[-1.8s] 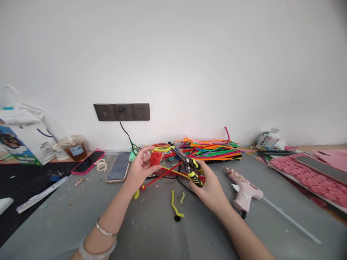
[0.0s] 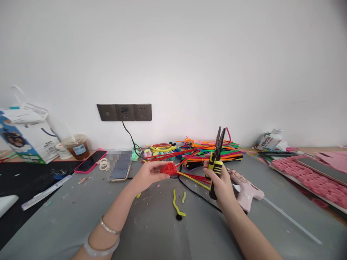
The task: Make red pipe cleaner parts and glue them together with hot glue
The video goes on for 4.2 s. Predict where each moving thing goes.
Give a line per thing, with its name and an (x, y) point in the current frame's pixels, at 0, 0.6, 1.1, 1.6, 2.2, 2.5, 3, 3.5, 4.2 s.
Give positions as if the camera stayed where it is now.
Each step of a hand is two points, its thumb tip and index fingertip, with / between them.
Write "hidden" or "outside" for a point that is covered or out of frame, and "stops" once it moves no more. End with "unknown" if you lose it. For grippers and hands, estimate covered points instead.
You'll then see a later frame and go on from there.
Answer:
red pipe cleaner bundle: (169, 169) (159, 160) (159, 161) (161, 159) (158, 156) (158, 156) (157, 159) (147, 149) (165, 160)
black and yellow pliers: (216, 165) (188, 173) (188, 174) (195, 167) (196, 168) (194, 168) (193, 168) (193, 188) (196, 214)
left hand: (171, 177)/(172, 165) (163, 164)/(162, 154) (162, 165)/(161, 155) (163, 164)/(161, 155) (160, 157)/(158, 153) (159, 157)/(157, 152) (153, 153)/(156, 152) (143, 146)/(146, 149) (167, 165)/(161, 157)
right hand: (204, 167)/(205, 159) (189, 181)/(187, 164) (190, 181)/(188, 166) (192, 175)/(191, 164) (193, 176)/(193, 161) (192, 177)/(191, 161) (191, 177)/(191, 162) (200, 197)/(191, 178) (206, 210)/(206, 202)

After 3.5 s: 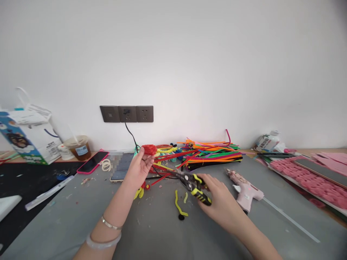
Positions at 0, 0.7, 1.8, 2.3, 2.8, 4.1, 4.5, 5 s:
red pipe cleaner bundle: (149, 149) (167, 161) (173, 165) stops
black and yellow pliers: (195, 188) (197, 213) stops
pink hot glue gun: (247, 191) (247, 191) (243, 169) (215, 170) (215, 179) (212, 180) (214, 180) (249, 171)
left hand: (145, 147)/(148, 150) (169, 166)/(163, 158) (173, 167)/(171, 158) (172, 166)/(170, 156) (171, 166)/(170, 156) (174, 167)/(172, 160) (172, 166)/(171, 159) (169, 162)/(169, 159)
right hand: (201, 197)/(192, 178) (207, 209)/(208, 202) (240, 179)/(239, 178) (213, 178)/(205, 181) (209, 183)/(204, 187) (206, 186)/(201, 186) (208, 185)/(203, 187) (246, 175)/(237, 183)

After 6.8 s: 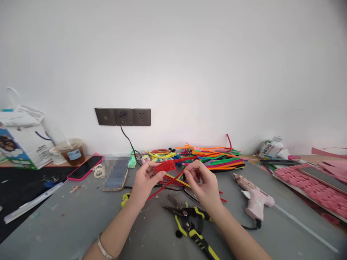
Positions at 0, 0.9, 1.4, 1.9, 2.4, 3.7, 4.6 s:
red pipe cleaner bundle: (166, 167) (169, 169) (169, 171) stops
left hand: (167, 171)/(161, 168) (168, 174)/(162, 171) (168, 174)/(162, 173) (170, 177)/(164, 174) (171, 177)/(166, 174) stops
right hand: (186, 171)/(187, 174) (189, 162)/(188, 170) (178, 170)/(180, 177) (179, 170)/(181, 177) (180, 170)/(181, 177) (179, 170)/(187, 182) (179, 169)/(188, 183)

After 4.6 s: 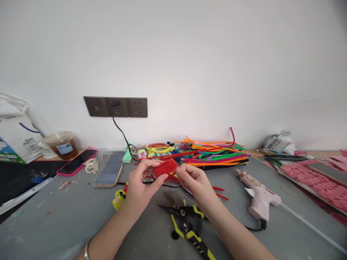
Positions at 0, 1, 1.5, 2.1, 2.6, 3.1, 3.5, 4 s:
left hand: (165, 173)/(161, 167) (159, 162)/(155, 164) (166, 169)/(160, 167) (166, 173)/(161, 168) (164, 170)/(159, 166) (165, 170)/(161, 166) (166, 174)/(162, 168) (166, 171)/(161, 167)
right hand: (175, 166)/(185, 180) (174, 166)/(184, 181) (175, 166)/(184, 180) (175, 166)/(183, 180) (175, 165)/(181, 181) (174, 167)/(183, 181) (175, 167)/(183, 181) (174, 166)/(177, 178)

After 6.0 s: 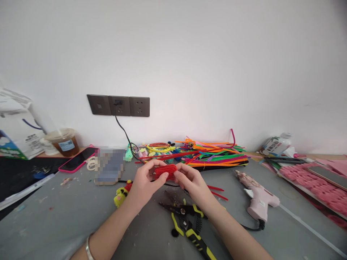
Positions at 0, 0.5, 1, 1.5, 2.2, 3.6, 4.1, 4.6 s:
red pipe cleaner bundle: (166, 172) (166, 172) (167, 171) (167, 171) (166, 165) (168, 171) (171, 184) (168, 185)
left hand: (168, 174)/(166, 167) (169, 173)/(167, 167) (168, 172)/(168, 167) (169, 172)/(168, 169) (165, 166)/(161, 162) (169, 175)/(163, 166) (171, 175)/(159, 169) (167, 169)/(166, 177)
right hand: (172, 170)/(173, 176) (172, 168)/(175, 177) (174, 168)/(174, 172) (174, 169)/(174, 174) (175, 166)/(175, 172) (171, 173)/(171, 168) (172, 174)/(170, 171) (173, 176)/(167, 174)

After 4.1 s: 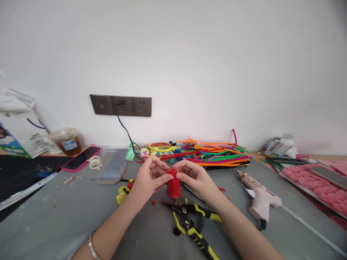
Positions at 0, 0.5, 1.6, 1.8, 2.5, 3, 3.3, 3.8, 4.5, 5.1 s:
red pipe cleaner bundle: (173, 183) (170, 184) (181, 162) (183, 160) (181, 162) (178, 164) (176, 168) (175, 170) (173, 171) (176, 169)
left hand: (173, 174)/(161, 168) (170, 168)/(168, 177) (162, 162)/(163, 165) (164, 162)/(163, 166) (159, 160)/(160, 167) (169, 171)/(168, 163) (170, 173)/(172, 170) (167, 172)/(172, 171) (166, 167)/(166, 172) (154, 160)/(160, 169)
right hand: (175, 173)/(172, 171) (175, 175)/(169, 173) (190, 160)/(186, 156) (190, 158)/(188, 155) (189, 159)/(186, 157) (186, 161)/(181, 160) (182, 164)/(178, 166) (182, 165)/(179, 168) (181, 166)/(177, 170) (183, 163)/(177, 169)

